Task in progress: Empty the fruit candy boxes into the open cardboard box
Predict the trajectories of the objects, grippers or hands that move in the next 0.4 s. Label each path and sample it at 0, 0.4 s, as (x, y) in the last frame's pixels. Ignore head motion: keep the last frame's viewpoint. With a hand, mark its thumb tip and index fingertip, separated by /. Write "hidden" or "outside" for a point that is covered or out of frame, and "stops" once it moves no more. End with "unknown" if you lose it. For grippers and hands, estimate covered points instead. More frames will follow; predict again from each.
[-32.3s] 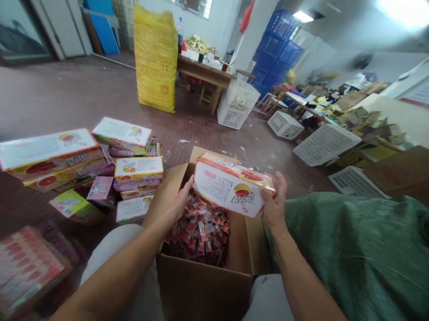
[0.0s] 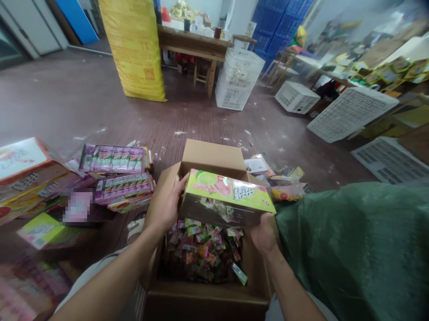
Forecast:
left hand: (180, 177)/(195, 172) (176, 173)/(187, 177)
right hand: (268, 209)/(246, 196) (263, 199)/(248, 197)

